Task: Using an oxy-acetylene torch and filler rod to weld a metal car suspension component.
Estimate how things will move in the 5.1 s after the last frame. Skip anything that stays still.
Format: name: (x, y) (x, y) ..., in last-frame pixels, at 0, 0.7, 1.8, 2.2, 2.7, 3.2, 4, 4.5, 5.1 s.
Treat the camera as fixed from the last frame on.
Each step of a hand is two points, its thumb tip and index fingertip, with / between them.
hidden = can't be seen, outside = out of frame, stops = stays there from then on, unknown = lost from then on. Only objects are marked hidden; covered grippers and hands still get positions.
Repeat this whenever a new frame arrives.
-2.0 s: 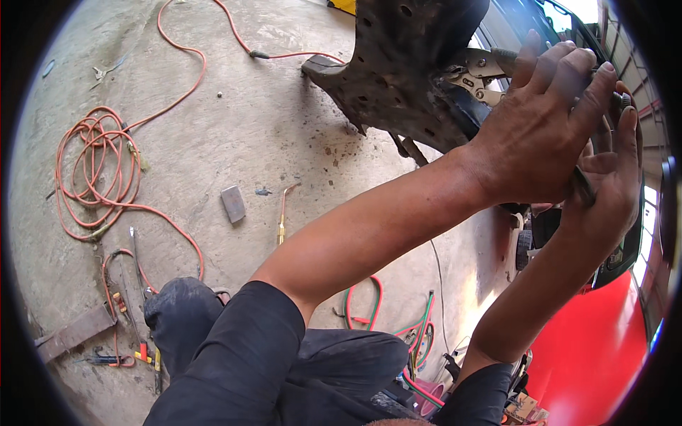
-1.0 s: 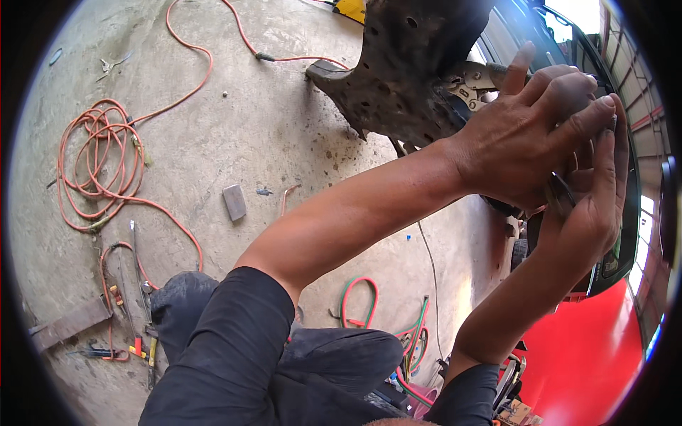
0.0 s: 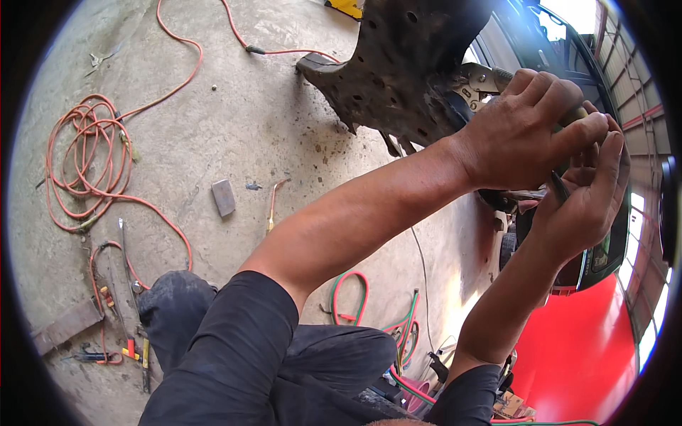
brass oxy-acetylene torch: (271, 217) (271, 217) (271, 217) (271, 217) (271, 217) (271, 217) (268, 245) (274, 243) (384, 255)
yellow-handled locking pliers: (505, 89) (448, 94) (467, 53) (463, 50) (439, 8) outside (195, 255) (191, 219) (183, 233)
left hand: (569, 153)/(599, 132) (528, 133)/(528, 78) (510, 113)/(554, 77) (514, 101)/(557, 54) (501, 90)/(522, 73) unknown
right hand: (614, 137)/(603, 123) (558, 74)/(553, 55) outside outside unknown

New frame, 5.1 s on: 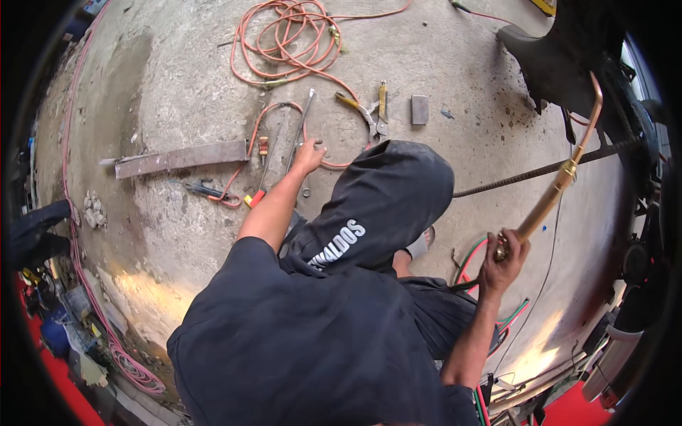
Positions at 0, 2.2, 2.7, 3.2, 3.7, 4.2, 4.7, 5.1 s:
brass oxy-acetylene torch: (556, 186) (566, 167) (559, 162) (558, 165) (557, 161) (564, 171) stops
wire flint spark striker with round cup: (307, 177) (549, 49) (587, 72) (566, 158) (559, 165) (566, 175) (426, 134) (429, 178)
left hand: (324, 149)/(319, 142) (495, 1)/(508, 19) (557, 21)/(559, 45) (559, 145)/(549, 132) (548, 183)/(547, 143) (550, 183)/(549, 141) (429, 150)/(420, 138) (546, 108)/(543, 107)
right hand: (489, 237)/(503, 230) (489, 243)/(512, 222) (487, 243)/(510, 221) (487, 243)/(511, 221) (485, 241)/(510, 217) (490, 246)/(514, 224) (495, 241)/(519, 216) (498, 235)/(522, 208)

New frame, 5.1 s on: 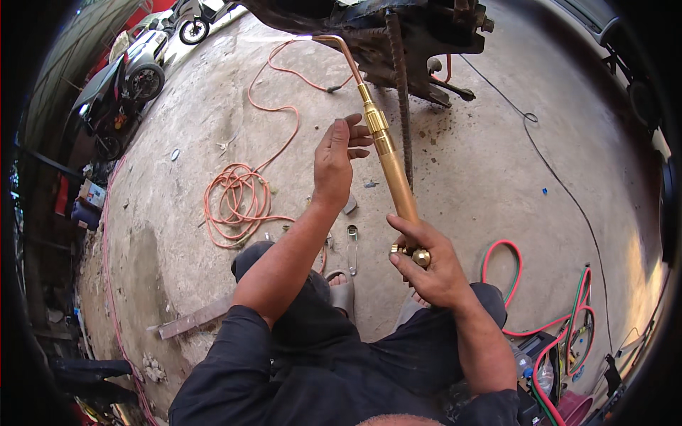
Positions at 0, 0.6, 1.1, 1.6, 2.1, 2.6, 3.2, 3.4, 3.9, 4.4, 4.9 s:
brass oxy-acetylene torch: (385, 147) (396, 135) (395, 130) (387, 116) (389, 116) (391, 115) (399, 109) (408, 102) (408, 104) (392, 114) (390, 114)
left hand: (337, 126)/(360, 120) (409, 149)/(390, 116) (408, 142)/(396, 116) (398, 120)/(389, 102) (401, 123)/(393, 103) (402, 123)/(397, 103) (406, 115)/(409, 98) (412, 112)/(416, 92) (414, 114)/(417, 102) (396, 123)/(405, 114) (391, 119)/(396, 103)
right hand: (395, 259)/(389, 219) (392, 249)/(392, 210) (383, 250)/(387, 210) (378, 224)/(387, 187) (385, 225)/(389, 188) (389, 226)/(393, 187) (402, 228)/(407, 184) (417, 230)/(423, 180) (419, 230)/(420, 181) (399, 250)/(407, 224) (405, 237)/(407, 214)

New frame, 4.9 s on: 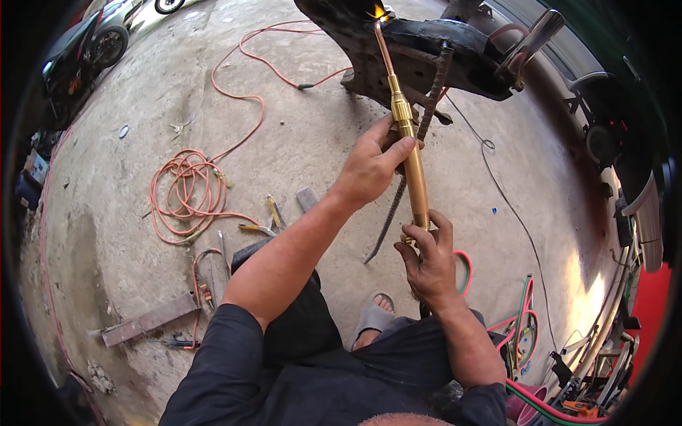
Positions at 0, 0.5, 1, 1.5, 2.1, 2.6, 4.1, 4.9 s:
brass oxy-acetylene torch: (406, 132) (399, 130) (398, 130) (398, 131) (399, 131) (399, 131) (425, 141) (429, 131)
left hand: (412, 139)/(412, 122) (404, 141)/(407, 125) (403, 140)/(406, 128) (403, 141)/(404, 126) (404, 141)/(405, 125) (404, 139)/(405, 124) (443, 152)/(415, 125) (444, 140)/(424, 117)
right hand: (397, 248)/(406, 227) (395, 247)/(403, 230) (394, 247)/(402, 228) (392, 247)/(402, 227) (391, 246)/(399, 224) (391, 243)/(403, 227) (404, 242)/(423, 204) (413, 238)/(426, 191)

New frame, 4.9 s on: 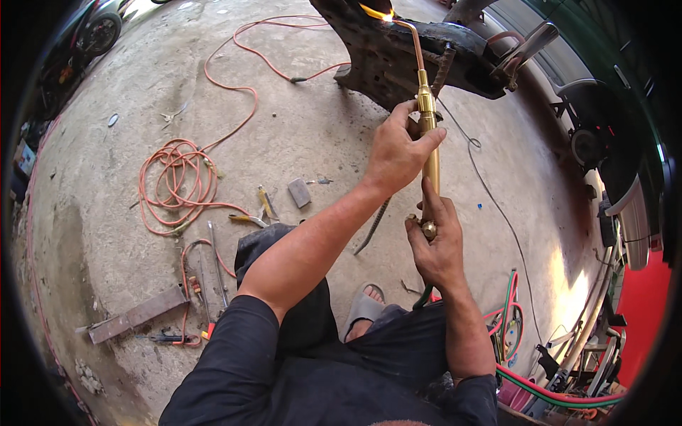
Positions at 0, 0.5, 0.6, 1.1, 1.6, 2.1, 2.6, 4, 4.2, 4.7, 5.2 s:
brass oxy-acetylene torch: (428, 124) (421, 116) (423, 108) (426, 122) (447, 135) (468, 121) (445, 123) (434, 120) (433, 120) (428, 122) (408, 147)
yellow-handled locking pliers: (259, 212) (259, 212) (259, 212) (259, 212) (259, 212) (259, 212) (260, 216) (259, 265) (260, 271) (283, 61) outside
left hand: (442, 132)/(423, 111) (437, 120)/(416, 99) (440, 113)/(419, 92) (441, 131)/(420, 110) (328, 119)/(320, 96) (262, 249)/(266, 231) (256, 231)/(256, 219) (269, 264)/(235, 224) (276, 295)/(234, 238) (237, 105)/(275, 34) outside

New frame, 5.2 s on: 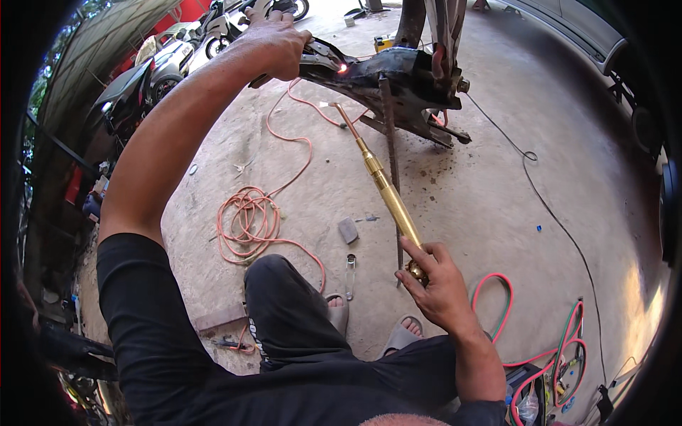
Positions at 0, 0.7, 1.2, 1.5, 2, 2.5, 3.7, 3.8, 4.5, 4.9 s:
yellow-handled locking pliers: (307, 60) (305, 54) (302, 58) (304, 56) (303, 56) (307, 59) (305, 72) (306, 70) (312, 71) (286, 71)
left hand: (276, 63)/(305, 37) (273, 63)/(306, 38) (270, 66)/(307, 38) (275, 59)/(299, 42) (276, 58)/(295, 45) (281, 67)/(294, 51) (289, 85)/(282, 58) (287, 83)/(282, 55) (288, 73)/(292, 44) (268, 79)/(272, 45)

